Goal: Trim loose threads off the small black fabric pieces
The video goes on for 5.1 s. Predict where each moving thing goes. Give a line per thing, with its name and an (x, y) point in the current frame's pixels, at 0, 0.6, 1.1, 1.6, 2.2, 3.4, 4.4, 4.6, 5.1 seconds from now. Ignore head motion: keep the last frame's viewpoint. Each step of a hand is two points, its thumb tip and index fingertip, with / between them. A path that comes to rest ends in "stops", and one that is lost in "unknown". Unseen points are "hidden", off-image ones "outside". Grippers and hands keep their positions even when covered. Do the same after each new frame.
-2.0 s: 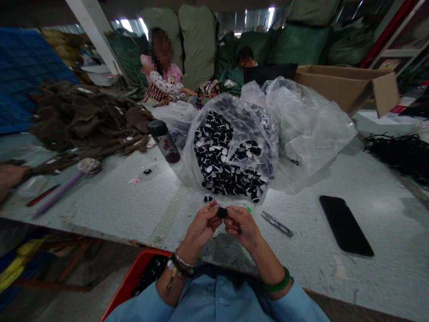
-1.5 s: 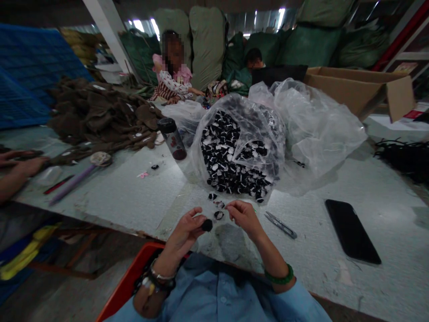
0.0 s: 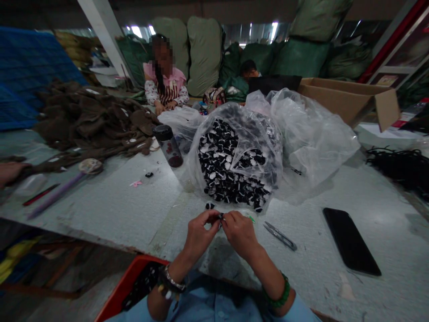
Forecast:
right hand: (224, 221)/(223, 222) (225, 224)/(222, 228) (225, 217)/(226, 223) (224, 223)/(222, 223) (221, 225)/(224, 220) (228, 222)/(227, 225) (234, 216)/(233, 220) (232, 218)/(233, 224) (230, 222)/(232, 226)

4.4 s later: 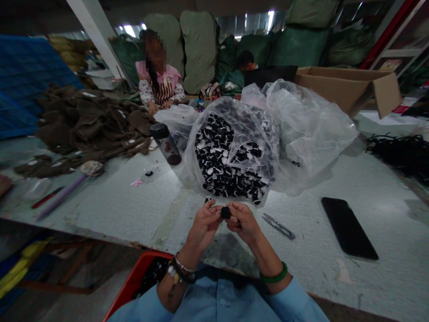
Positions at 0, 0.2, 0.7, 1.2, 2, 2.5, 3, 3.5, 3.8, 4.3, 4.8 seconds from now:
small black fabric piece: (225, 213) (223, 216) (222, 212) (225, 213) (224, 218) (228, 221) (224, 212) (226, 218) (193, 236) hidden hidden
left hand: (221, 213)/(216, 202) (219, 216)/(216, 204) (217, 208)/(213, 200) (223, 213)/(219, 208) (223, 211)/(218, 204) (226, 214)/(219, 207) (221, 210)/(218, 204) (223, 217)/(221, 210) (188, 234)/(185, 225) (180, 242)/(177, 238) (217, 217)/(214, 211)
right hand: (230, 207)/(229, 212) (228, 210)/(229, 215) (226, 213)/(229, 217) (228, 215)/(224, 216) (229, 216)/(230, 221) (233, 218)/(233, 222) (232, 212)/(231, 217) (232, 217)/(232, 221) (231, 213)/(229, 216) (220, 220)/(218, 219) (228, 216)/(221, 214)

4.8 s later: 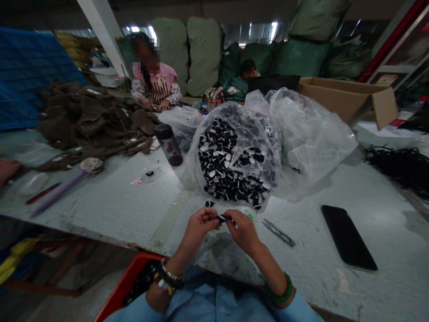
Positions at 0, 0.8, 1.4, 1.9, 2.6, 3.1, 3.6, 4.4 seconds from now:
small black fabric piece: (221, 218) (221, 220) (227, 219) (227, 218) (233, 229) (235, 229) (235, 219) (231, 220)
metal thread snips: (279, 233) (279, 233) (273, 226) (255, 223) (241, 225) (242, 225) (258, 225) (274, 234)
left hand: (219, 221)/(216, 214) (220, 223)/(217, 210) (224, 218)/(217, 207) (225, 216)/(219, 201) (233, 226)/(232, 207) (235, 226)/(233, 208) (233, 218)/(226, 206) (231, 222)/(229, 212)
right hand: (230, 220)/(223, 217) (227, 222)/(224, 224) (274, 228)/(270, 221) (255, 227)/(252, 227) (241, 228)/(239, 234) (243, 226)/(243, 237) (257, 222)/(255, 221) (239, 222)/(237, 225)

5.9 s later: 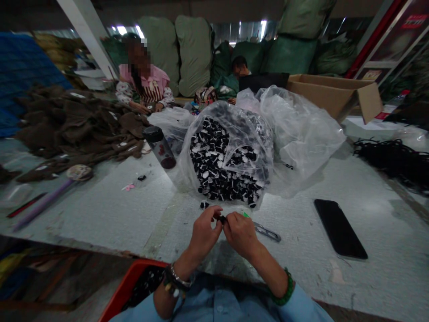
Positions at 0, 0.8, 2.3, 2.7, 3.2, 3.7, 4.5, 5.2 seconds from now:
left hand: (219, 221)/(222, 211) (218, 215)/(211, 206) (221, 219)/(216, 209) stops

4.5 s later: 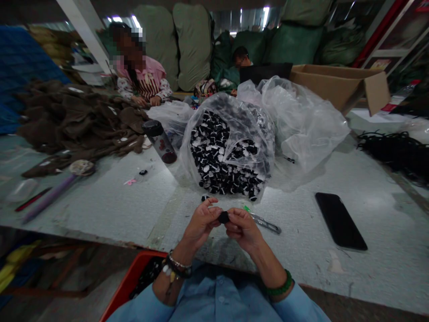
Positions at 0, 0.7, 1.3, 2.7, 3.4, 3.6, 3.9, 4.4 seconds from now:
small black fabric piece: (224, 217) (225, 218) (212, 231) hidden hidden hidden hidden hidden
small black fabric piece: (205, 198) (205, 198) (205, 198) (220, 206) (221, 209) stops
left hand: (222, 210)/(218, 201) (221, 214)/(216, 203) (207, 226)/(202, 215) (216, 205)/(217, 205) (220, 215)/(219, 205) (219, 212)/(220, 208) (220, 211)/(217, 203) (218, 209)/(213, 201)
right hand: (231, 217)/(231, 219) (231, 217)/(231, 219) (228, 222)/(225, 222) (226, 210)/(225, 209) (226, 210)/(226, 216) stops

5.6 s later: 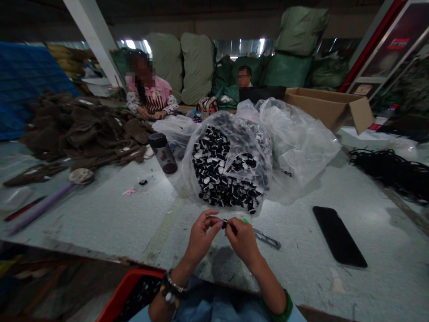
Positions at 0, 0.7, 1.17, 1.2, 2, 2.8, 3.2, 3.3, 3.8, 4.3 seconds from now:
small black fabric piece: (225, 224) (229, 228) (225, 227) (225, 227) (219, 234) (221, 223) stops
left hand: (222, 225)/(218, 214) (216, 222)/(212, 209) (224, 231)/(221, 215) (224, 230)/(221, 215) (218, 235)/(219, 217) (221, 224)/(220, 220) (219, 221)/(217, 217) stops
right hand: (228, 226)/(226, 232) (233, 226)/(232, 234) (230, 231)/(229, 238) (230, 231)/(229, 239) (225, 234)/(226, 242) (227, 227)/(226, 231) (227, 225)/(224, 229) (225, 226)/(224, 231) (224, 223)/(223, 227) (227, 222)/(223, 223)

